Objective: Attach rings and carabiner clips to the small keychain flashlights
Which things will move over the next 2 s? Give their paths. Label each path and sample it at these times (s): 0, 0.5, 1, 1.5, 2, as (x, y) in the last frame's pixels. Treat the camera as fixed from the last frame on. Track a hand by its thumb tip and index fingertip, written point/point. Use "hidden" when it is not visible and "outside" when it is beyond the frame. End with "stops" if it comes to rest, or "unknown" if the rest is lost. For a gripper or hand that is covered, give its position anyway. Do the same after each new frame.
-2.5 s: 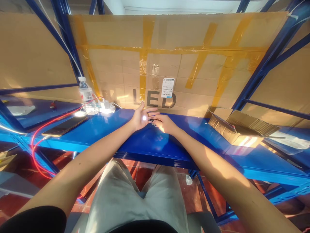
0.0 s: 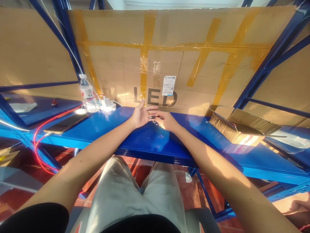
left hand: (143, 98)/(158, 107) (143, 98)/(159, 108) (144, 98)/(158, 108) (144, 98)/(159, 108) (149, 100)/(158, 108)
right hand: (154, 119)/(149, 118) (158, 119)/(155, 121) (158, 118)/(156, 120) (158, 118)/(156, 121) (159, 116)/(158, 118)

